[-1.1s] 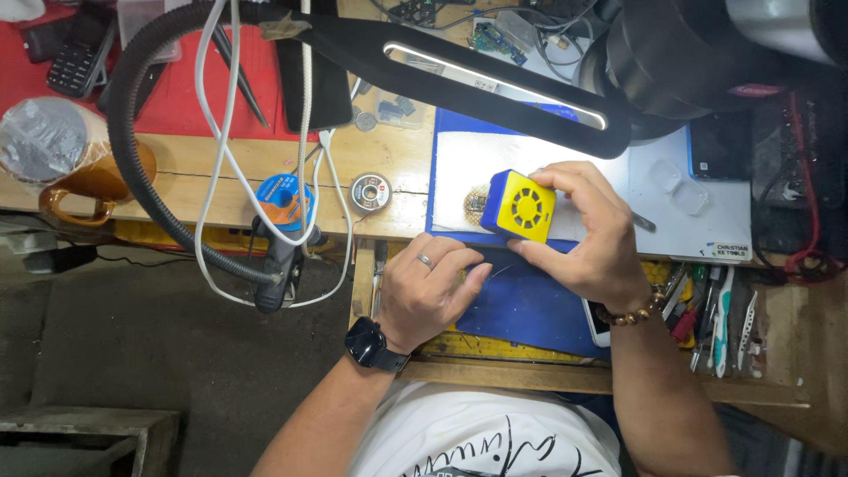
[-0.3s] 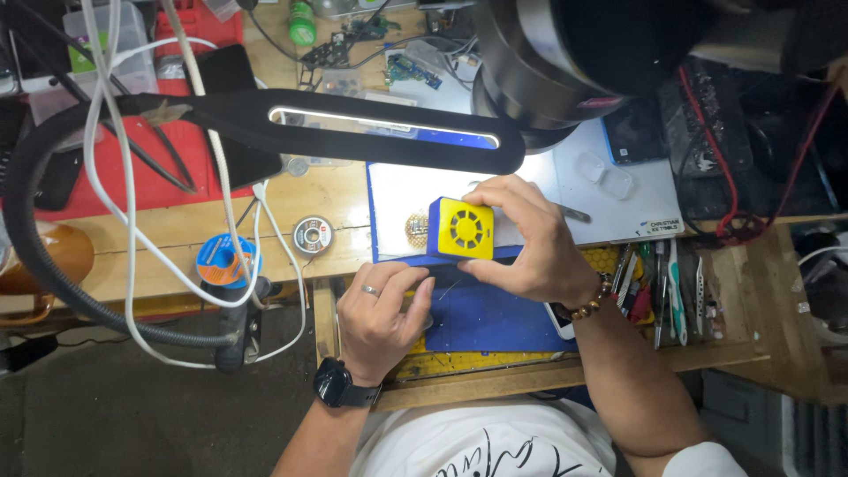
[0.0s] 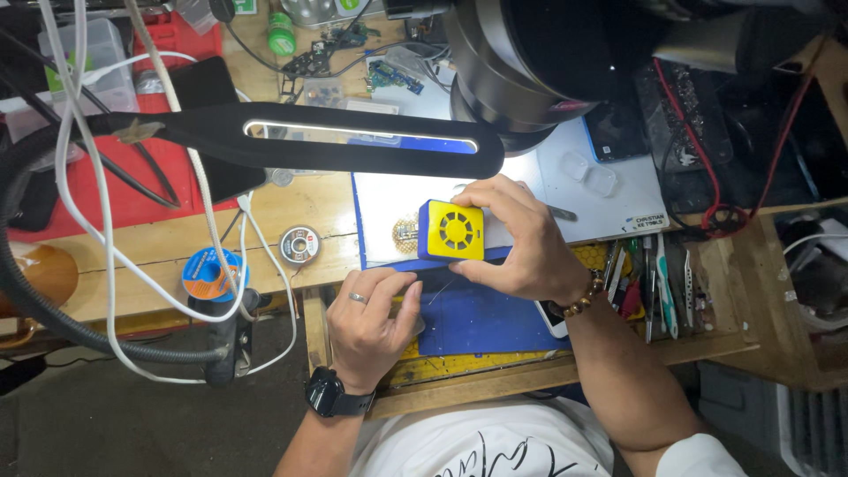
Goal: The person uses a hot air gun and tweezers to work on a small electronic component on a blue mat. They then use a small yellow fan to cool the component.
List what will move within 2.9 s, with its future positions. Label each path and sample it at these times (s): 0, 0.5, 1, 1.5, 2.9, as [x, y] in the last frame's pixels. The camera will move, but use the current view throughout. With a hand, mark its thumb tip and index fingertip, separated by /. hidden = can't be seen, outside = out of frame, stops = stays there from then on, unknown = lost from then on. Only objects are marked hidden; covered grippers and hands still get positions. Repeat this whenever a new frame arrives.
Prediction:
small yellow and blue fan: [452, 231] [460, 235] [468, 230] [449, 229] [435, 240]
right hand: [456, 268]/[456, 203] [468, 273]/[463, 208] [474, 264]/[473, 201] [453, 265]/[456, 201] [444, 272]/[447, 209]

